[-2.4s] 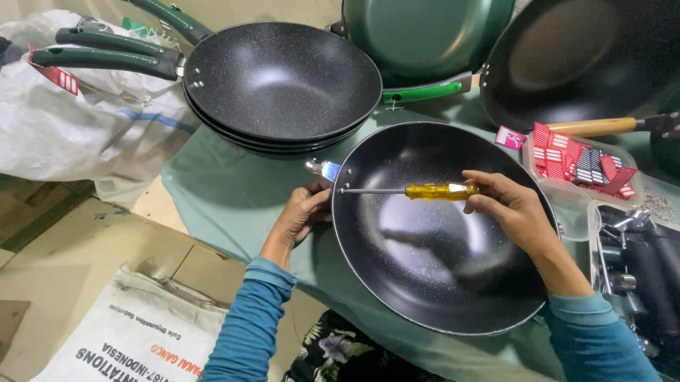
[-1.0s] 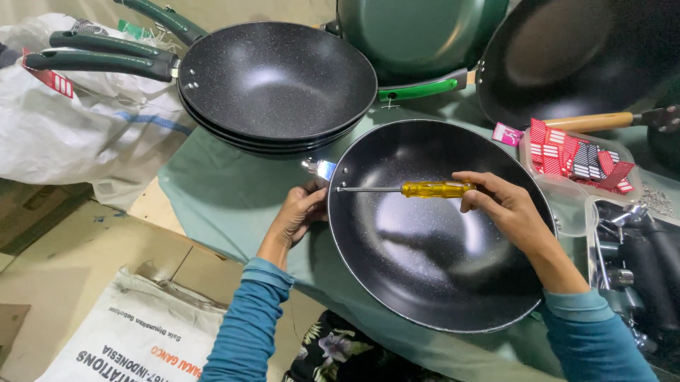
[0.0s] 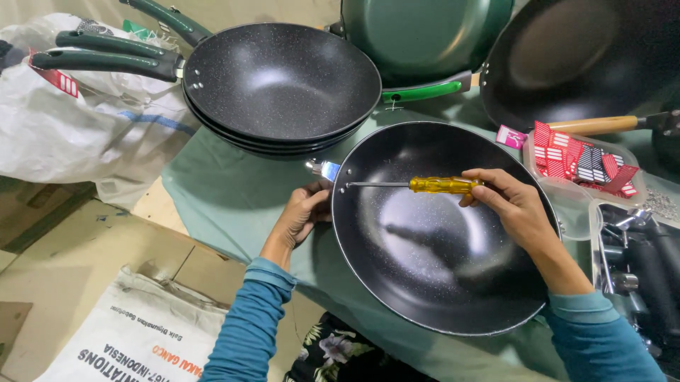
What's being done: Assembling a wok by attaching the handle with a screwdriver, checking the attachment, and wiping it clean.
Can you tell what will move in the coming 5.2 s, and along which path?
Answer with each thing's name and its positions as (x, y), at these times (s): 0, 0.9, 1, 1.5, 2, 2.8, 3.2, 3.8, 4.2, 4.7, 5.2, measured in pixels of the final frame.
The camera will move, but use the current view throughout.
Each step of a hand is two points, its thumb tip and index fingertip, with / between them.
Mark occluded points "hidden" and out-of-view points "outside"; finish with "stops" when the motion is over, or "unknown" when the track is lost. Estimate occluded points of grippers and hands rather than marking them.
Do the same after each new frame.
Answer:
yellow-handled screwdriver: (423, 185) (420, 187) (419, 186) (419, 185) (420, 185) (419, 191) (419, 191) (421, 198) (421, 206) (425, 198) (430, 183)
right hand: (474, 188)/(466, 174) (472, 191)/(464, 176) (471, 191)/(466, 174) (470, 196)/(468, 177) (470, 191)/(466, 172) (468, 196)/(462, 180) (466, 196)/(459, 181) (457, 206)/(454, 193) (458, 210)/(450, 215) (456, 205)/(454, 194) (468, 193)/(464, 180)

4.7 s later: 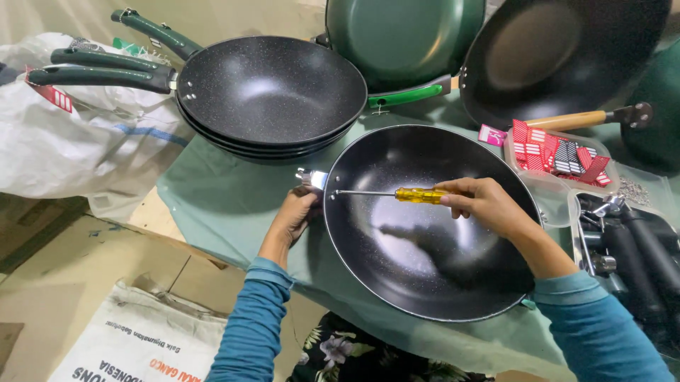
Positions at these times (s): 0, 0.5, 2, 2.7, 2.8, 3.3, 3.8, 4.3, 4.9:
yellow-handled screwdriver: (409, 195) (413, 180) (407, 188) (405, 187) (406, 183) (404, 183) stops
left hand: (325, 197)/(328, 193) (333, 192)/(327, 182) (328, 187)/(323, 182) (317, 196)/(314, 190) (317, 196)/(313, 191) (314, 198)/(309, 191) (320, 194)/(315, 189) (315, 197)/(309, 189) (317, 195)/(309, 188)
right hand: (439, 200)/(436, 189) (448, 188)/(445, 176) (447, 203)/(439, 179) (450, 188)/(443, 182) (449, 191)/(445, 175) (445, 187)/(441, 177) (444, 189)/(441, 172) (444, 189)/(445, 164) (445, 189)/(447, 164)

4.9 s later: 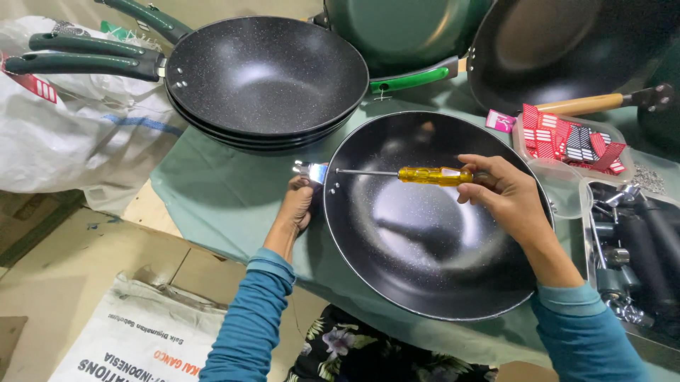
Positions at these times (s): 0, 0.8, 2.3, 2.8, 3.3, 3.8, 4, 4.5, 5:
black speckled wok with metal bracket: (437, 214) (436, 213) (434, 211) (441, 217) (441, 217) (441, 217) (441, 217) (441, 217) (447, 252)
yellow-handled screwdriver: (411, 175) (411, 175) (410, 173) (486, 207) (645, 343) (583, 305) (576, 290) (586, 287) (586, 300)
left hand: (321, 190)/(312, 183) (316, 191)/(313, 184) (325, 183)/(322, 174) (310, 229)/(314, 227) (601, 375)/(620, 349) (610, 365)/(607, 328) (598, 366)/(602, 340) (504, 339)/(508, 304) (462, 381)/(439, 359)
right hand: (459, 188)/(461, 159) (460, 185)/(461, 165) (458, 186)/(457, 163) (551, 240)/(563, 214) outside (595, 359)/(618, 348) (584, 349)/(596, 331) (589, 304)/(604, 285) (564, 234)/(573, 211)

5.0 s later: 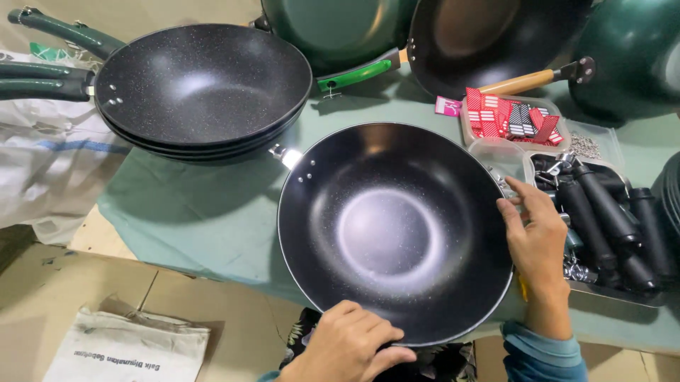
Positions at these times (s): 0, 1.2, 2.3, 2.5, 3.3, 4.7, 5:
black speckled wok with metal bracket: (396, 233) (377, 236) (374, 189) (369, 188) stops
black cylindrical wok handle: (607, 207) (607, 207) (607, 207) (607, 207) (607, 207) outside (616, 304)
left hand: (416, 354)/(396, 337) (312, 282)/(256, 249) (299, 221)/(285, 190) (300, 220)/(283, 189) (504, 305)/(530, 304) (552, 288)/(573, 279) (489, 265)/(491, 255)
right hand: (503, 203)/(507, 180) (446, 342)/(430, 328) (375, 294)/(394, 279) (360, 288)/(371, 267) (561, 274)/(563, 256) outside outside/(654, 271)

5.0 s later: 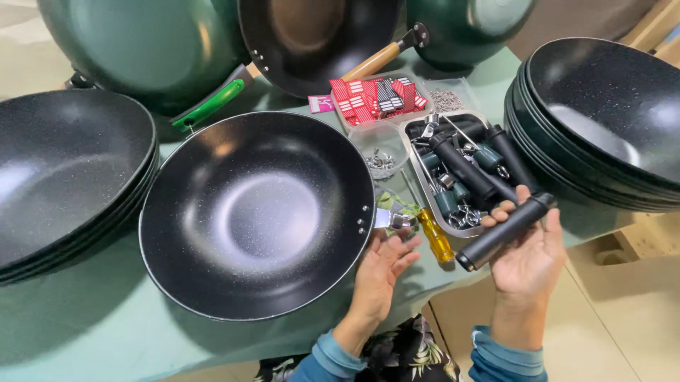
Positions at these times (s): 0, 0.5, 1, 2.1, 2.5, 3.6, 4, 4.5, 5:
black cylindrical wok handle: (505, 231) (456, 254) (449, 276) (487, 295) (470, 264) (444, 249) (439, 247) stops
left hand: (398, 241)/(401, 229) (356, 249)/(379, 233) (386, 271)/(388, 254) (378, 247)/(394, 248) (380, 244)/(393, 244) (379, 241)/(388, 236) (393, 245)/(394, 242) (429, 248)/(430, 236) (427, 249)/(431, 233)
right hand: (552, 213)/(521, 192) (464, 239)/(428, 228) (458, 288)/(450, 253) (509, 301)/(489, 275) (486, 267)/(478, 251) (458, 241)/(442, 237) (448, 232)/(431, 236) (459, 218)/(429, 232) (495, 183)/(502, 177)

